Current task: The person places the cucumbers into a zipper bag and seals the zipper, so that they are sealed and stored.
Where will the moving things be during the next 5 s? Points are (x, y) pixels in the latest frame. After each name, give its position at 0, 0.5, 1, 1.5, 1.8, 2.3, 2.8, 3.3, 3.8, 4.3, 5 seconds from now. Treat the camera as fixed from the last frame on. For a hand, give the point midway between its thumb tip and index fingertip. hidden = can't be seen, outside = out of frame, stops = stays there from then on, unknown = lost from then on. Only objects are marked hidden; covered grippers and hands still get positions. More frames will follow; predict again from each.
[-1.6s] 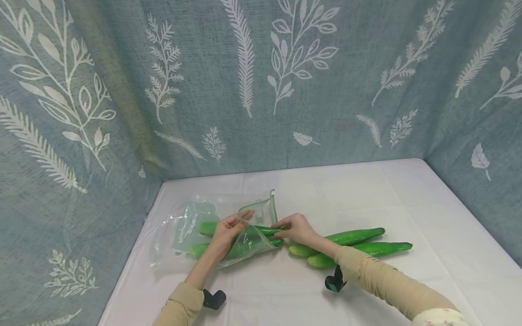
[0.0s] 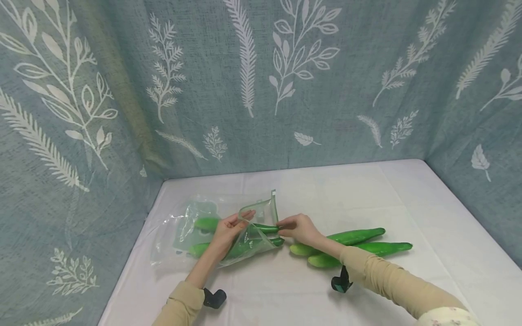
right hand: (267, 227) (271, 228) (277, 227) (290, 225) (300, 230) (320, 228) (342, 221) (362, 216) (364, 222) (361, 229) (360, 231)

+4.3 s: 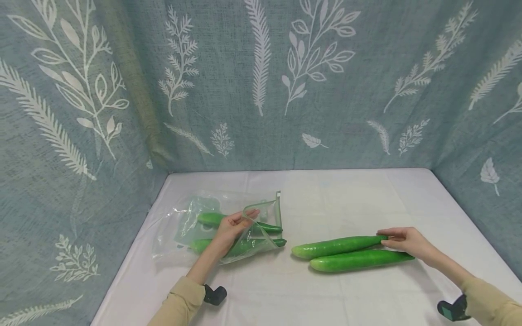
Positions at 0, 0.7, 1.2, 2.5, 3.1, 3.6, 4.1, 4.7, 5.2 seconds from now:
green cucumber: (339, 245) (339, 245) (339, 245) (340, 246) (340, 242) (340, 233) (341, 223) (340, 221) (335, 221)
right hand: (365, 235) (365, 237) (365, 237) (366, 237) (366, 232) (369, 227) (370, 222) (368, 219) (363, 218)

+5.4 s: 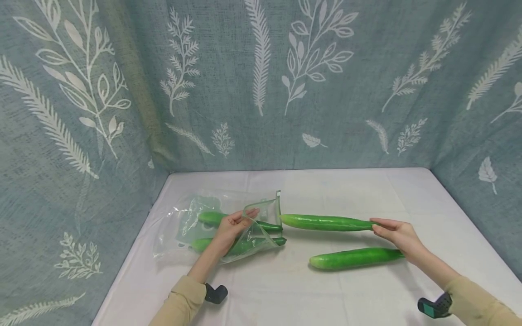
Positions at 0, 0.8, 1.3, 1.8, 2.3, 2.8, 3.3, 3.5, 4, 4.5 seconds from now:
green cucumber: (328, 223) (315, 221) (305, 219) (295, 219) (285, 220) (275, 220) (265, 219) (260, 219) (252, 217) (245, 217)
right hand: (357, 220) (341, 216) (331, 215) (321, 214) (310, 216) (301, 216) (290, 217) (286, 218) (275, 219) (269, 218)

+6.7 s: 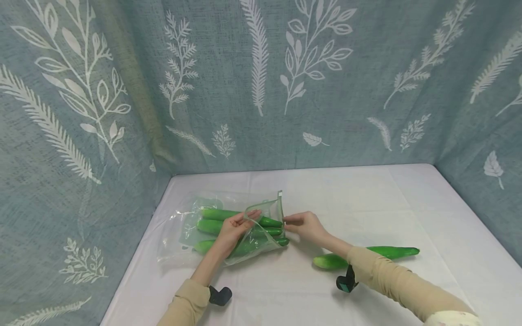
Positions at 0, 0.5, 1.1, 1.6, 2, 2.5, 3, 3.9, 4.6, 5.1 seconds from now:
right hand: (273, 221) (292, 221) (322, 223) (338, 222) (352, 223) (376, 228) (391, 239) (390, 247) stops

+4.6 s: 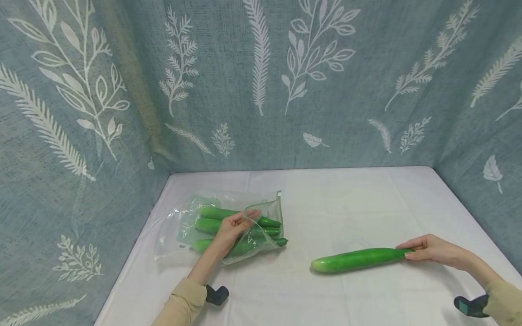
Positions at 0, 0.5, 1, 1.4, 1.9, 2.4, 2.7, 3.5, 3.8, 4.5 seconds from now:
green cucumber: (362, 259) (362, 259) (361, 256) (361, 247) (363, 235) (355, 228) (347, 225) (324, 220) (315, 220) (296, 218)
right hand: (386, 249) (386, 248) (386, 245) (387, 240) (392, 231) (385, 227) (376, 226) (351, 222) (342, 220) (325, 219)

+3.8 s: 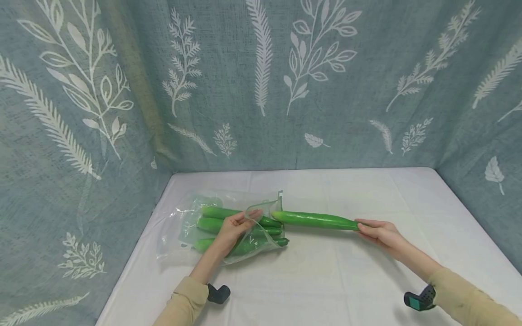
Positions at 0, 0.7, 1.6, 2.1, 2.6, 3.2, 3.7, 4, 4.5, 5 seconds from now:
green cucumber: (316, 220) (298, 217) (280, 212) (270, 210) (261, 207) (253, 207) (248, 206) stops
left hand: (247, 215) (247, 214) (248, 214) (248, 214) (248, 214) (247, 215) (249, 216) (252, 221) (258, 216) (267, 192)
right hand: (343, 220) (326, 219) (307, 216) (296, 216) (283, 214) (273, 214) (269, 212) (270, 214) (285, 228) (273, 261)

